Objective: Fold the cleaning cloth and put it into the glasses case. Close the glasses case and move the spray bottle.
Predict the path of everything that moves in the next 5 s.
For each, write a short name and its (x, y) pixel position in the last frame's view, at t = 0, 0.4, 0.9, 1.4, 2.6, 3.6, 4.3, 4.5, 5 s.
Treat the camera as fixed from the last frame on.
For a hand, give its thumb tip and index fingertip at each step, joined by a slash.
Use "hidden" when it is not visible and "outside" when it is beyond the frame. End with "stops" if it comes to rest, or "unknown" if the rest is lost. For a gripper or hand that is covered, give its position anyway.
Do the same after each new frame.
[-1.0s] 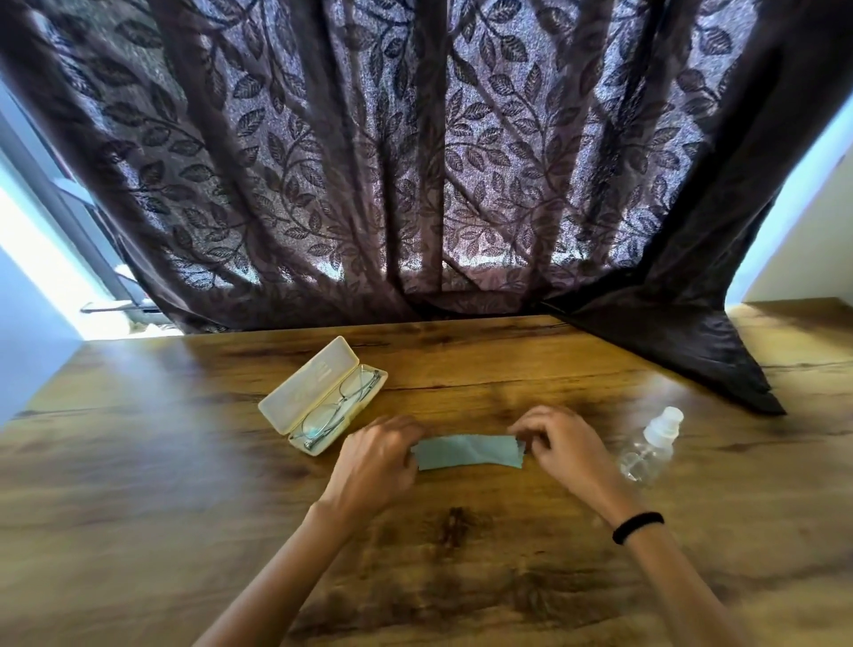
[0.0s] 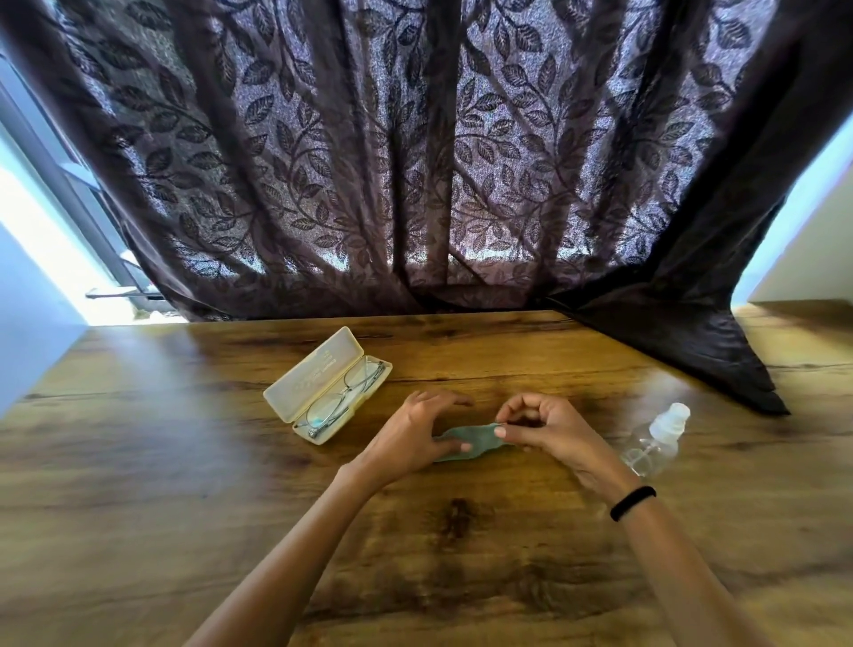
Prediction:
light blue-green cleaning cloth: (471, 440) (479, 428) (474, 432) (452, 440) (439, 436) (383, 398) (312, 380) stops
left hand: (471, 445)/(473, 400) (452, 437)/(452, 421) (432, 450)/(446, 441) (421, 440)/(431, 425) (430, 428)/(432, 421) (393, 395)/(378, 390) (320, 386)/(302, 380) (287, 365)/(260, 359) (269, 375)/(276, 381)
right hand: (491, 432)/(496, 423) (509, 407)/(508, 390) (518, 449)/(515, 440) (484, 422)/(474, 419) (456, 422)/(454, 416) (413, 391)/(417, 375) (346, 375)/(348, 360) (355, 342)/(355, 336) (331, 318)/(338, 331)

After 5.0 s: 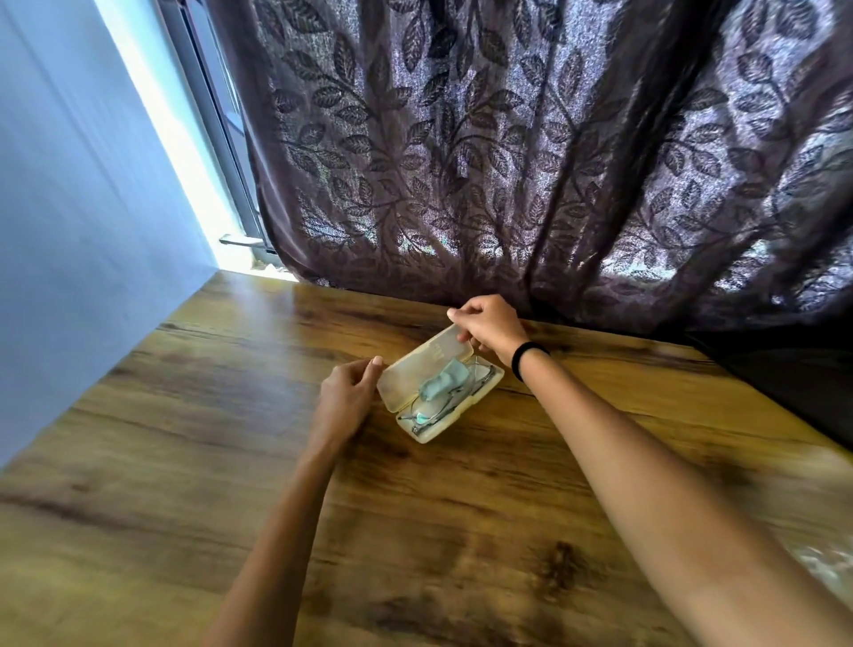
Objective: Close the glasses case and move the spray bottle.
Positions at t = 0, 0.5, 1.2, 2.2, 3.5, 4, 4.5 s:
translucent cream glasses case: (440, 383) (459, 398) (468, 400) (464, 409) (464, 420) stops
clear spray bottle with white nozzle: (826, 566) (826, 566) (826, 566) (826, 566) (810, 547) (554, 325) (508, 328)
left hand: (381, 357)/(383, 363) (440, 395)/(432, 391) (485, 432)/(446, 387) (490, 426)/(435, 395) (850, 589)/(815, 526) (574, 343)/(559, 319) (525, 342)/(503, 328)
right hand: (449, 310)/(453, 324) (486, 349)/(490, 346) (492, 370)/(495, 362) (488, 365)/(494, 354) (841, 544)/outside (563, 308)/(570, 294) (512, 308)/(518, 303)

